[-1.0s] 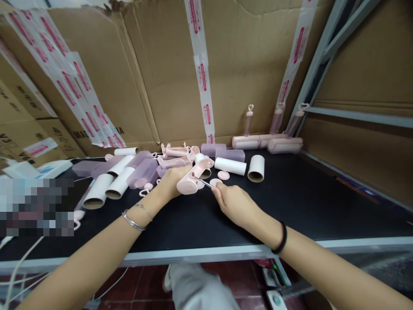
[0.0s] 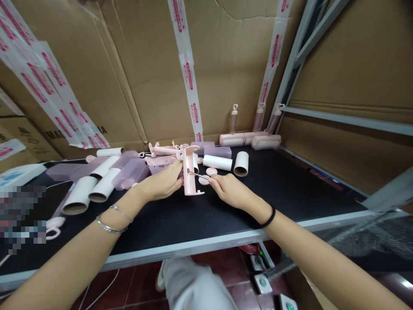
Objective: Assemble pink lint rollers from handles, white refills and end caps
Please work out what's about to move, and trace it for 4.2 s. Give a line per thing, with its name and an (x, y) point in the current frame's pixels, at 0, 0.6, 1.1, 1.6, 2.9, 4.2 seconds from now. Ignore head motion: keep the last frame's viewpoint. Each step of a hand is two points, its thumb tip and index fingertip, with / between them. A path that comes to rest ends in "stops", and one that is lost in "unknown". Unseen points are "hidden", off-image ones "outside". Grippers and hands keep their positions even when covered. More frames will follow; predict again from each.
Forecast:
pink lint roller frame: (190, 172) (189, 178) (187, 174) (186, 175) (171, 170) (171, 168)
small metal screwdriver: (207, 178) (206, 184) (205, 179) (199, 184) (183, 180) (183, 178)
left hand: (184, 178)/(191, 167) (186, 180)/(184, 180) (183, 178)/(187, 171) (182, 181)/(177, 174) (175, 173)/(174, 183) (173, 173)/(175, 183)
right hand: (209, 181)/(212, 188) (208, 184)/(211, 190) (208, 181)/(212, 185) (202, 187)/(208, 187) (184, 179)/(191, 184) (184, 181)/(189, 190)

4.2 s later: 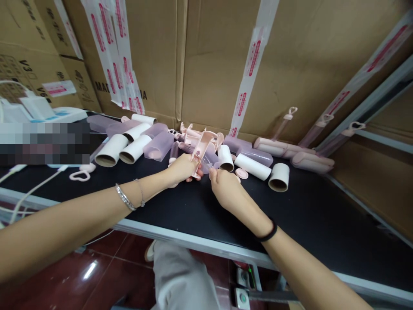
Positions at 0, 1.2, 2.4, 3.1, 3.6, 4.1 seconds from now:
pink lint roller frame: (201, 152) (210, 152) (204, 151) (204, 154) (203, 153) (210, 157)
small metal screwdriver: (210, 167) (221, 166) (218, 166) (216, 167) (214, 165) hidden
left hand: (201, 157)/(201, 168) (211, 163)/(207, 170) (206, 158)/(201, 169) (203, 163)/(198, 171) (204, 163)/(199, 169) (207, 168)/(203, 173)
right hand: (211, 170)/(212, 181) (222, 171)/(234, 175) (222, 170)/(232, 173) (220, 171)/(229, 174) (216, 171)/(223, 177) (215, 165)/(217, 170)

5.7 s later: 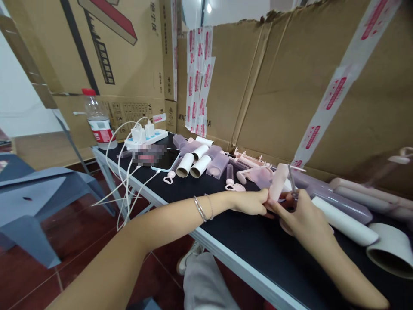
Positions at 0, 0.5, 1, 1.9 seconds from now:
pink lint roller frame: (277, 187) (281, 186) (283, 184) (298, 178)
small metal screwdriver: (294, 187) (292, 189) (295, 188) (321, 187)
right hand: (270, 200)/(287, 203) (279, 200)/(290, 203) (281, 199)/(292, 202) (307, 192)/(321, 197)

